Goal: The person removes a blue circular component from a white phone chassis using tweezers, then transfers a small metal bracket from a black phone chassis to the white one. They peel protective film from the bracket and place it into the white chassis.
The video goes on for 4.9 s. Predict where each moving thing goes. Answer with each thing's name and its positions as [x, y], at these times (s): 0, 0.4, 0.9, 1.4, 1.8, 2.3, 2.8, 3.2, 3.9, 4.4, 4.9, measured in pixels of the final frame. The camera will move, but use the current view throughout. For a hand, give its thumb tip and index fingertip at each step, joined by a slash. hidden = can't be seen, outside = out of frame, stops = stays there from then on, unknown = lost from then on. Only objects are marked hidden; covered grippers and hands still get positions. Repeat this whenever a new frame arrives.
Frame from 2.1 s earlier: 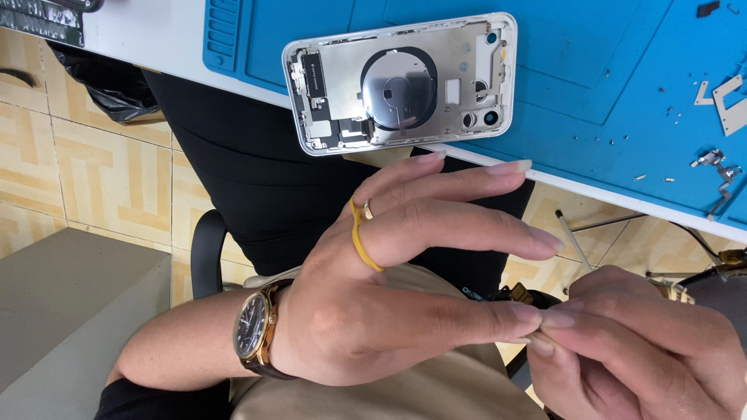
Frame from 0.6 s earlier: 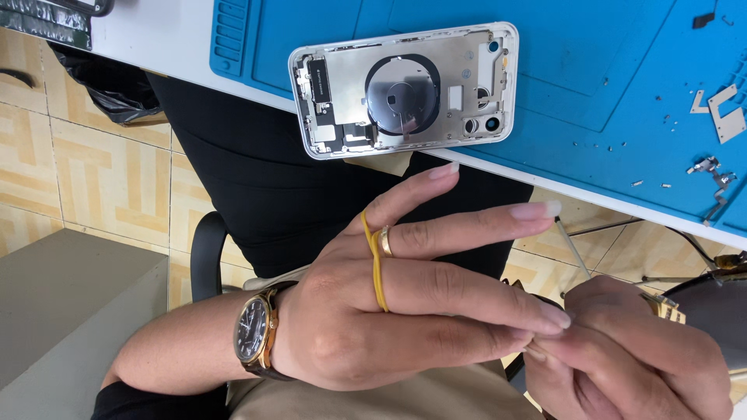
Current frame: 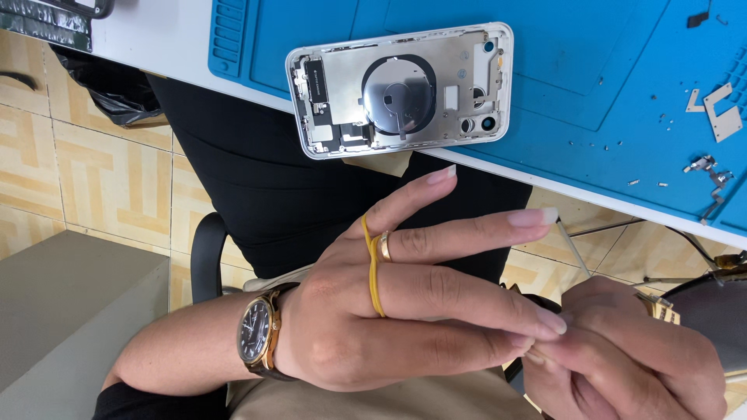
black and gold flex cable with small metal bracket: [516, 291] [520, 321] [521, 322] [523, 323] [528, 324] [525, 319] [527, 310] [533, 321] [530, 330] [528, 335] [537, 351]
left hand: [522, 337]/[519, 349] [518, 341]/[515, 355] [520, 343]/[528, 346] [510, 342]/[526, 348] [511, 345]/[530, 353] [512, 340]/[539, 347] [507, 333]/[552, 323] [519, 348]/[548, 299] [506, 353]/[560, 308] [498, 354]/[558, 322] [471, 373]/[510, 386]
right hand: [528, 343]/[548, 336] [529, 351]/[547, 333] [529, 355]/[548, 347] [530, 337]/[547, 338] [589, 384]/[570, 342] [536, 363]/[553, 338] [550, 360]/[567, 336] [550, 381]/[567, 333] [541, 347]/[580, 334] [534, 360]/[571, 342] [607, 390]/[591, 354]

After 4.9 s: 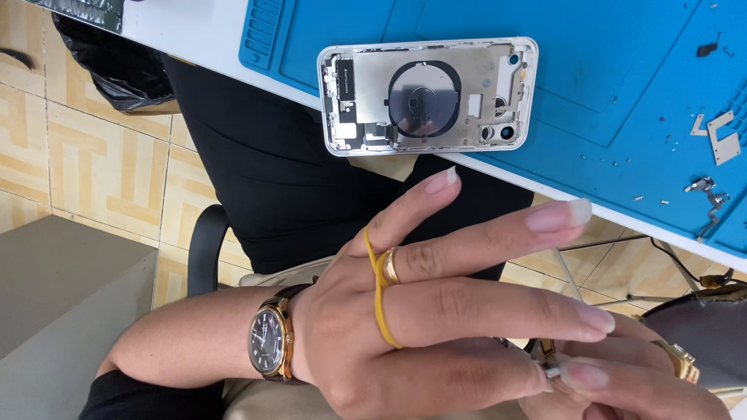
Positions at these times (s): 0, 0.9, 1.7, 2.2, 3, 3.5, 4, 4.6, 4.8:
black and gold flex cable with small metal bracket: [546, 351] [535, 322] [515, 316] [512, 315] [521, 320] [529, 329] stops
left hand: [501, 363]/[529, 380] [538, 362]/[579, 292] [529, 336]/[570, 276] [518, 341]/[578, 276] [525, 348]/[579, 271] [533, 357]/[576, 281] [532, 360]/[579, 289] [537, 367]/[585, 295] [530, 358]/[577, 290]
right hand: [606, 394]/[592, 359] [564, 415]/[572, 361] [536, 355]/[561, 336] [531, 337]/[547, 336] [547, 369]/[552, 333] [557, 387]/[548, 351] [540, 380]/[549, 351] [534, 363]/[543, 341] [538, 382]/[546, 346]

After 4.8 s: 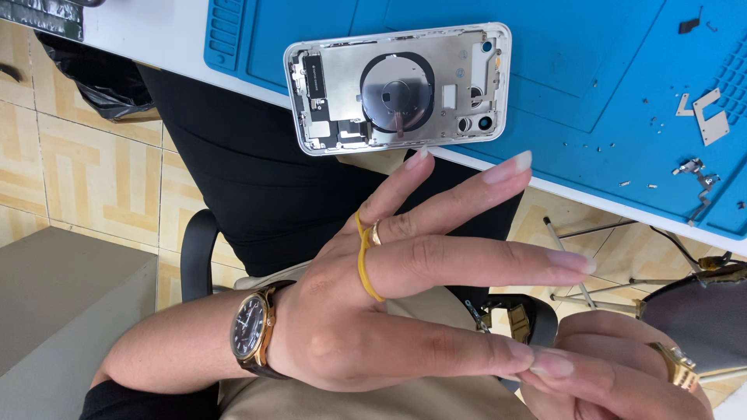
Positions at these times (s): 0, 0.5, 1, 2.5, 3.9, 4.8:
left hand: [515, 356]/[556, 286] [522, 369]/[549, 302] [523, 363]/[547, 295] [531, 366]/[554, 299] [530, 350]/[551, 291] [504, 369]/[528, 293]
right hand: [529, 377]/[536, 341] [524, 396]/[547, 368] [521, 386]/[536, 361] [534, 394]/[531, 345] [525, 393]/[536, 347] [545, 322]/[558, 311]

